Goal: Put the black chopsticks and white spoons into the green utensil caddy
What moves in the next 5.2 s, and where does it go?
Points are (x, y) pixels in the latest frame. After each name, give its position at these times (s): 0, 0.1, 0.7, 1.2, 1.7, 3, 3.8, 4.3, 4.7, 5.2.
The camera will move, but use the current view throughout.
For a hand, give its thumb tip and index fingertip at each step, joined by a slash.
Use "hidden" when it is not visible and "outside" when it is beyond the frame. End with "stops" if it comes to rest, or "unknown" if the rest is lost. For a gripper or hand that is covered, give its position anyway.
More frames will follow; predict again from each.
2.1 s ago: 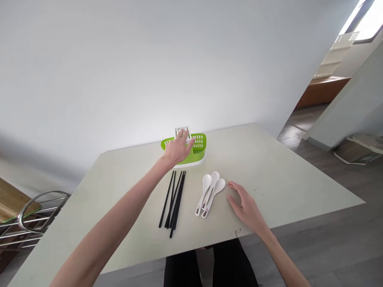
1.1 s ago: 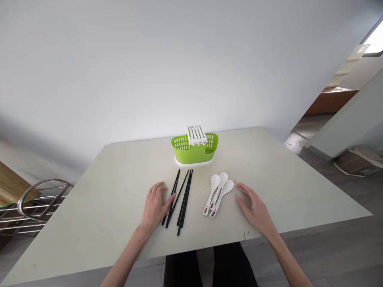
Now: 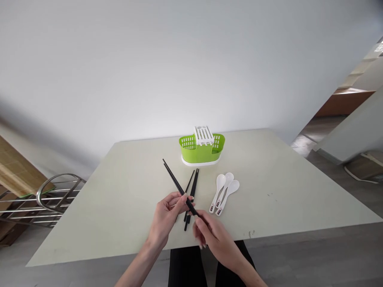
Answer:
pair of black chopsticks: (181, 190) (180, 194) (185, 201) (197, 196) (183, 123) (198, 134) stops
pair of black chopsticks: (189, 188) (189, 188) (189, 188) (189, 188) (189, 188) (189, 188) (182, 197) (173, 196) (170, 192) (189, 192)
left hand: (188, 196)/(187, 199) (186, 197)/(187, 199) (183, 196)/(187, 197) (195, 187)/(196, 191) (184, 121)/(180, 123) (179, 185)/(177, 183) (181, 202)/(178, 199) (167, 204)/(168, 209) (164, 201)/(165, 204) (186, 199)/(185, 202)
right hand: (196, 218)/(187, 219) (198, 217)/(190, 222) (208, 224)/(207, 241) (217, 218)/(206, 219) (260, 196)/(255, 191) (249, 186)/(245, 182) (225, 166)/(217, 155) (228, 169)/(220, 157) (234, 179)/(228, 162) (195, 199)/(190, 188)

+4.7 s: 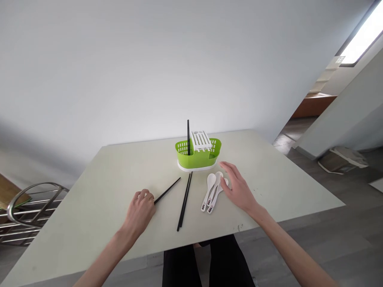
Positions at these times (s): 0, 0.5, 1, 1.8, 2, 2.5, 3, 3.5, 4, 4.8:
pair of black chopsticks: (163, 195) (183, 193) (190, 191) (192, 200) (191, 200) (190, 197) (183, 184) (184, 185) (187, 193) (178, 134)
left hand: (157, 204)/(158, 208) (179, 201)/(178, 204) (187, 206)/(189, 208) (188, 186)/(181, 202) (188, 186)/(176, 203) (187, 186)/(183, 201) (176, 175)/(178, 180) (179, 176)/(177, 187) (181, 179)/(177, 186) (177, 129)/(174, 132)
right hand: (223, 178)/(218, 163) (187, 199)/(183, 190) (185, 192)/(183, 199) (190, 201)/(184, 213) (191, 200)/(190, 218) (192, 199)/(193, 216) (200, 203)/(189, 206) (203, 206)/(192, 205) (214, 220)/(199, 217) (241, 185)/(236, 185)

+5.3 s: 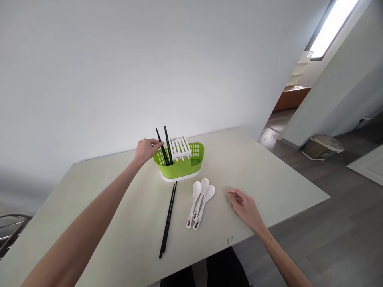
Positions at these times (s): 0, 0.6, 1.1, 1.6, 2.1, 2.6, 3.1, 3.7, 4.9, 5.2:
pair of black chopsticks: (169, 218) (169, 218) (165, 211) (139, 216) (142, 210) (160, 207) (166, 201) (159, 170) (155, 152) (154, 149)
left hand: (164, 144)/(161, 147) (166, 198)/(160, 198) (163, 226)/(164, 223) (140, 227)/(138, 231) (145, 213)/(145, 212) (159, 209)/(163, 203) (165, 200)/(167, 198) (155, 166)/(154, 166) (155, 151)/(152, 153) (132, 185)/(132, 189)
right hand: (228, 194)/(225, 195) (229, 196)/(226, 196) (229, 198)/(227, 197) (229, 200)/(226, 198) (212, 213)/(209, 206) (176, 234)/(166, 237) (187, 230)/(177, 226) (200, 209)/(191, 195) (223, 197)/(219, 195) (222, 196)/(220, 193)

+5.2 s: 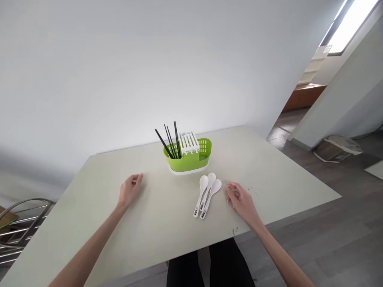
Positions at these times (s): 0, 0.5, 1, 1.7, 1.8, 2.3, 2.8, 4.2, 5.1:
white soup spoon: (212, 195) (213, 200) (177, 143) (161, 151) (161, 151) stops
white soup spoon: (209, 187) (209, 187) (209, 187) (209, 187) (209, 187) (209, 187) (208, 187) (170, 156) (165, 152)
left hand: (144, 174)/(143, 178) (129, 199)/(133, 201) (127, 202)/(131, 203) (125, 203)/(130, 205) (125, 203)/(130, 205) (128, 201)/(131, 203) (130, 199)/(132, 200) (126, 202)/(131, 204) (129, 200)/(132, 201)
right hand: (228, 187)/(227, 186) (219, 186)/(222, 193) (185, 128)/(191, 132) (163, 154)/(161, 151) (163, 154)/(160, 150) (188, 165)/(185, 163) (214, 176)/(214, 177) (170, 154)/(172, 158) (210, 178)/(211, 175)

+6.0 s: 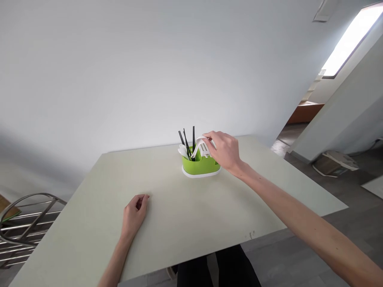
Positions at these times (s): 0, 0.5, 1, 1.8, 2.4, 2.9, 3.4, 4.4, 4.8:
white soup spoon: (198, 145) (192, 156) (191, 156) (190, 157) (191, 158) (191, 157) (190, 158) (184, 157) (183, 157)
left hand: (148, 197)/(149, 200) (179, 156)/(176, 148) (184, 156)/(183, 149) (184, 148)/(187, 149) (182, 149)/(183, 151) (189, 147)/(194, 146) (187, 151)/(192, 152) (163, 163)/(167, 156) (147, 220)/(144, 203)
right hand: (206, 138)/(205, 139) (195, 154)/(195, 158) (198, 154)/(195, 159) (196, 157)/(193, 157) (196, 159)/(191, 157) (198, 160)/(192, 157) (198, 161)/(193, 158) (188, 160)/(185, 154) (235, 191)/(233, 191)

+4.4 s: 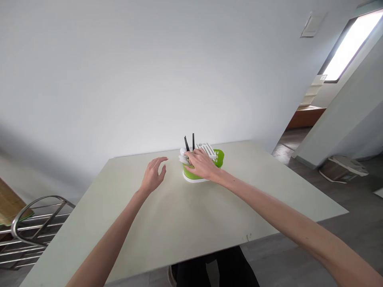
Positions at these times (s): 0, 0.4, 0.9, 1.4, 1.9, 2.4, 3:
green utensil caddy: (203, 163) (203, 163) (203, 163) (203, 163) (211, 160) (237, 153) (238, 151)
left hand: (165, 167)/(169, 161) (150, 221)/(147, 205) stops
right hand: (188, 165)/(185, 159) (232, 194)/(231, 194) (236, 198)/(234, 200) (224, 183)/(222, 170) (221, 169)/(222, 166) (246, 161)/(247, 159) (246, 194)/(246, 182)

